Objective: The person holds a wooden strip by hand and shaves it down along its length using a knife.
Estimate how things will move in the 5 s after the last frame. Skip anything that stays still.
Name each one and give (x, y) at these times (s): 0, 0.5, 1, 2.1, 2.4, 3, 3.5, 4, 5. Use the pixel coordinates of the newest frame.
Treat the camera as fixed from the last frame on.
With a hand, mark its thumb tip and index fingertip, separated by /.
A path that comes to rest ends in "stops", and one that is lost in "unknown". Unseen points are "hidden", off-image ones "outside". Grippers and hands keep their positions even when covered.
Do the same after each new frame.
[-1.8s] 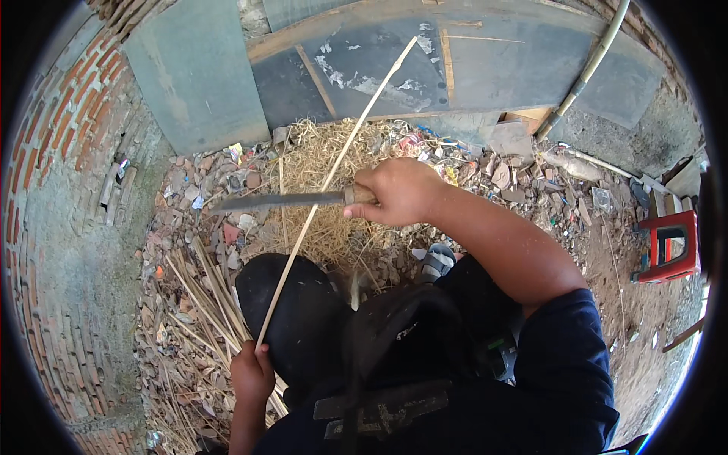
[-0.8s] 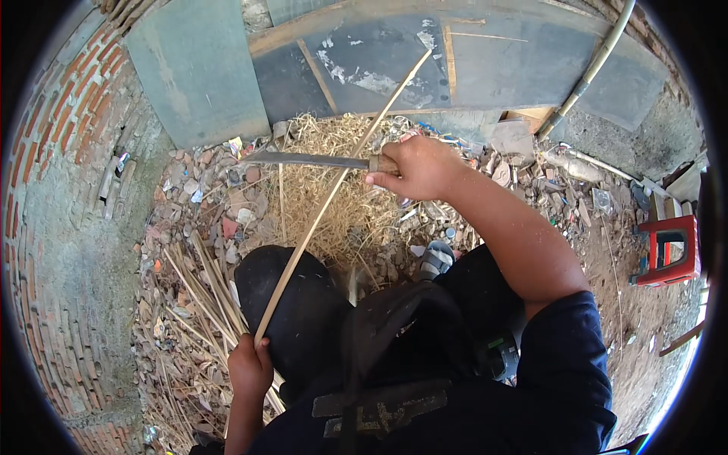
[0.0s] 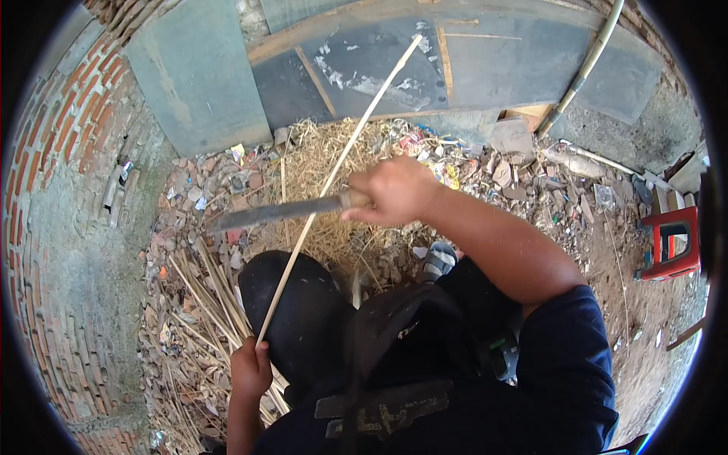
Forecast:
long pale bamboo strip: (325, 189) (330, 184) (327, 176) (325, 174) (323, 169) (346, 168) (366, 139) (376, 137) (361, 148)
long knife with wooden handle: (300, 208) (322, 153) (317, 161) (331, 146) (300, 188) (324, 90) (329, 89) (390, 39) (316, 202)
left hand: (266, 337)/(262, 351) (265, 334)/(261, 348) (264, 335)/(263, 348) (266, 336)/(262, 348) (263, 337)/(264, 349) (268, 333)/(263, 349) (273, 309)/(267, 321) (263, 349)/(250, 344) (266, 344)/(263, 358)
right hand: (353, 204)/(375, 186) (369, 177)/(392, 165) (363, 187)/(384, 167) (385, 154)/(390, 155) (371, 174)/(376, 171) (371, 163)/(375, 151) (369, 165)/(369, 150) (391, 129)/(397, 124) (392, 183)/(388, 174)

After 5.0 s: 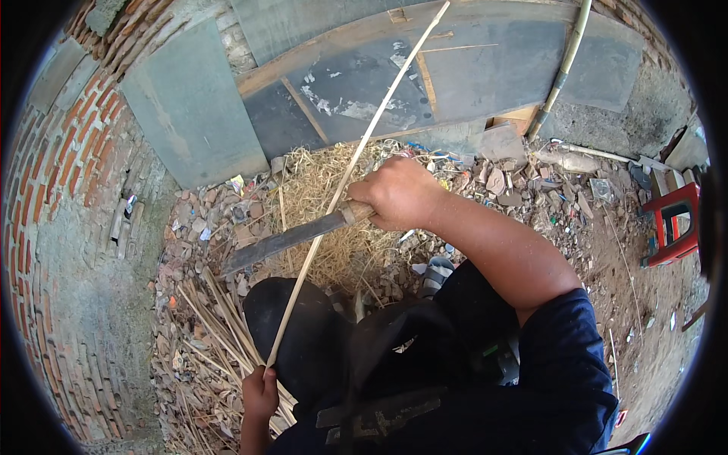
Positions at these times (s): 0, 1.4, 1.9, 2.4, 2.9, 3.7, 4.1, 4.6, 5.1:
long pale bamboo strip: (348, 174) (340, 181) (341, 185) (337, 186) (326, 184) (323, 180) (324, 183) (327, 185) (336, 180)
long knife with wooden handle: (305, 232) (302, 257) (294, 256) (294, 254) (294, 265) (291, 221) (299, 196) (306, 181) (301, 204)
right hand: (376, 208)/(370, 200) (363, 220)/(363, 218) (358, 230)/(354, 222) (360, 227)/(355, 223) (355, 232)/(350, 230) (360, 210)/(358, 204) (369, 196)/(366, 189) (371, 187)/(371, 182) (371, 204)/(370, 196)

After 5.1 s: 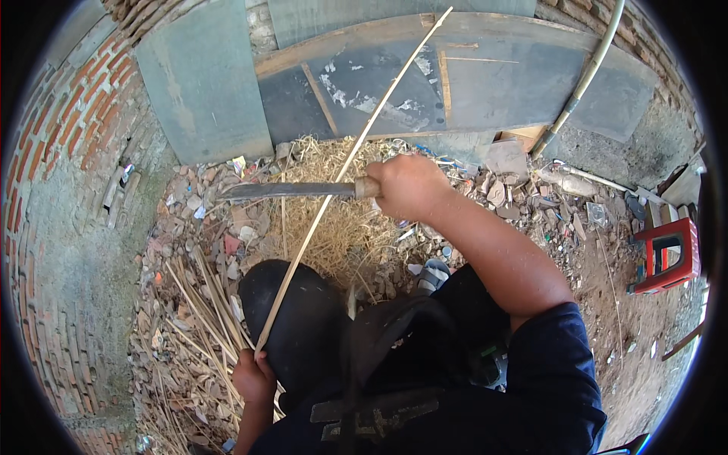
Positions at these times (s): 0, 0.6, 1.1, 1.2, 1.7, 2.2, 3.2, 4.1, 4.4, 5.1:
long pale bamboo strip: (342, 172) (340, 175) (343, 174) (344, 174) (342, 171) (344, 170) (352, 165) (336, 176) (335, 178) (334, 159)
long knife with wooden handle: (311, 189) (299, 227) (317, 184) (322, 180) (314, 192) (318, 198) (339, 175) (343, 163) (339, 165) (329, 174)
left hand: (260, 354)/(255, 358) (261, 357)/(253, 360) (261, 355)/(255, 358) (261, 353)/(256, 357) (258, 355)/(254, 360) (259, 356)/(253, 360) (253, 366)/(249, 373) (243, 372)/(241, 379) (244, 372)/(241, 380) (249, 359)/(249, 372)
right hand: (381, 197)/(380, 189) (376, 212)/(375, 206) (390, 188)/(388, 184) (393, 182)/(393, 177) (390, 186)/(387, 181) (390, 177)/(391, 172) (418, 166)/(414, 155) (421, 166)/(418, 154) (417, 170)/(413, 157) (407, 179)/(405, 167)

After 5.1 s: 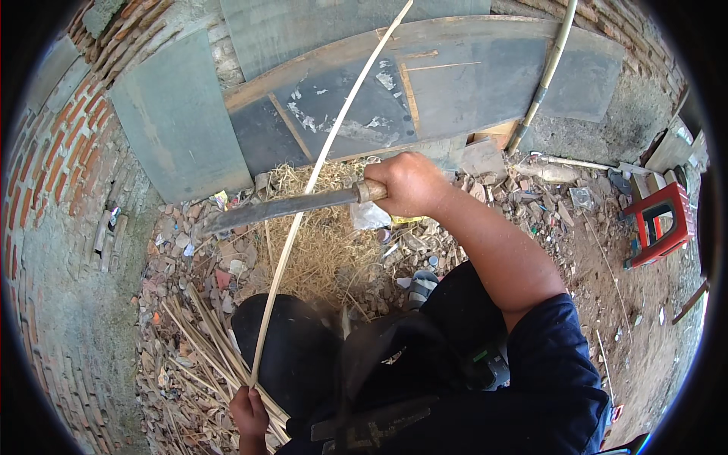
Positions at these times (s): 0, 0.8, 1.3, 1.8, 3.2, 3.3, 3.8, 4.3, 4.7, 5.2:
long pale bamboo strip: (312, 184) (317, 196) (300, 204) (298, 203) (306, 199) (296, 197) (310, 195) (317, 196) (316, 192) (324, 182)
long knife with wooden handle: (305, 202) (287, 259) (280, 242) (273, 266) (280, 222) (268, 243) (277, 276) (278, 254) (285, 248) (338, 100)
right hand: (381, 198)/(378, 186) (359, 233)/(354, 225) (345, 229)/(341, 223) (335, 239)/(330, 233) (342, 222)/(341, 218) (338, 230)/(333, 225) (336, 227)/(337, 224) (351, 218)/(351, 216) (346, 214)/(349, 207) (370, 164)/(374, 157)

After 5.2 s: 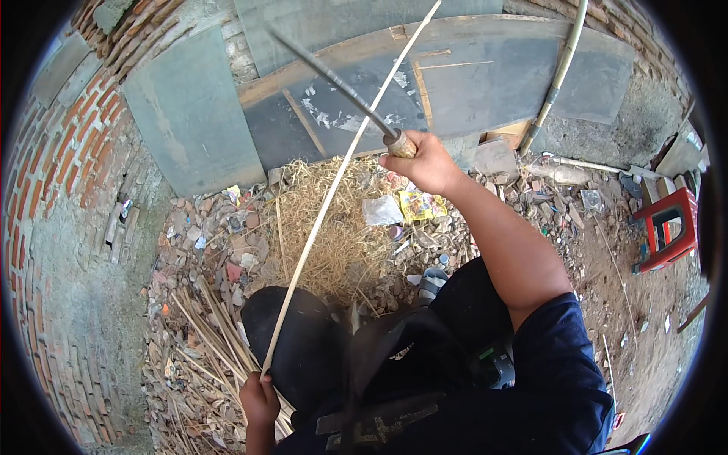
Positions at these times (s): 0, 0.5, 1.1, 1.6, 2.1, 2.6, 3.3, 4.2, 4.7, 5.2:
long pale bamboo strip: (338, 177) (351, 175) (356, 179) (350, 179) (346, 185) (338, 184) (344, 187) (328, 202) (333, 208) (328, 208)
long knife with wooden handle: (353, 97) (390, 65) (383, 68) (341, 102) (324, 143) (308, 216) (308, 240) (312, 194) (300, 229) (294, 247)
left hand: (266, 374)/(264, 381) (261, 379)/(260, 388) (270, 380)/(256, 379) (272, 380)/(269, 388) (271, 383)/(275, 394) (269, 381)/(274, 395) (270, 380)/(272, 393) stops
right hand: (384, 160)/(388, 153) (386, 145)/(387, 142) (381, 150)/(381, 146) (368, 176)/(368, 165) (365, 190)/(368, 178) (379, 209)/(376, 198) (378, 222)/(374, 213) (373, 202)/(374, 197) (369, 225)/(364, 217) (363, 232)/(357, 225)

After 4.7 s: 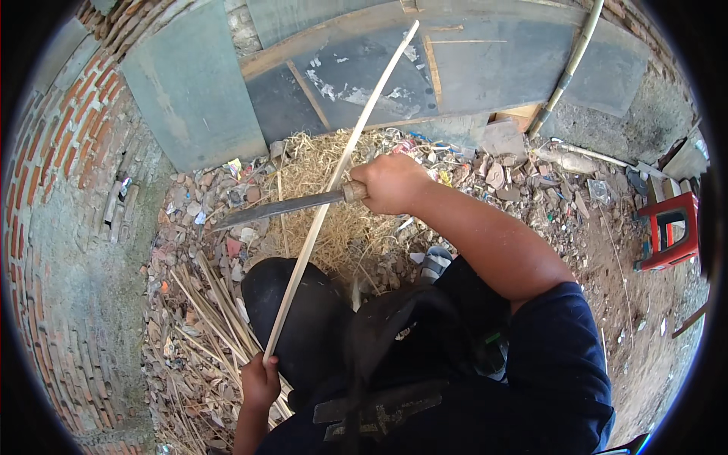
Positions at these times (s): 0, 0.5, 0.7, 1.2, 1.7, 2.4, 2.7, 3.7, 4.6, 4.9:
long knife with wooden handle: (300, 202) (293, 221) (291, 243) (286, 248) (294, 223) (286, 252) (291, 219) (311, 177) (312, 170) (358, 94)
right hand: (372, 199)/(367, 191) (365, 207)/(359, 200) (358, 220)/(355, 212) (358, 220)/(352, 214) (360, 211)/(360, 206) (356, 219)/(353, 216) (363, 203)/(359, 200) (384, 172)/(381, 166) (380, 167)/(381, 164) (404, 139)/(407, 132)

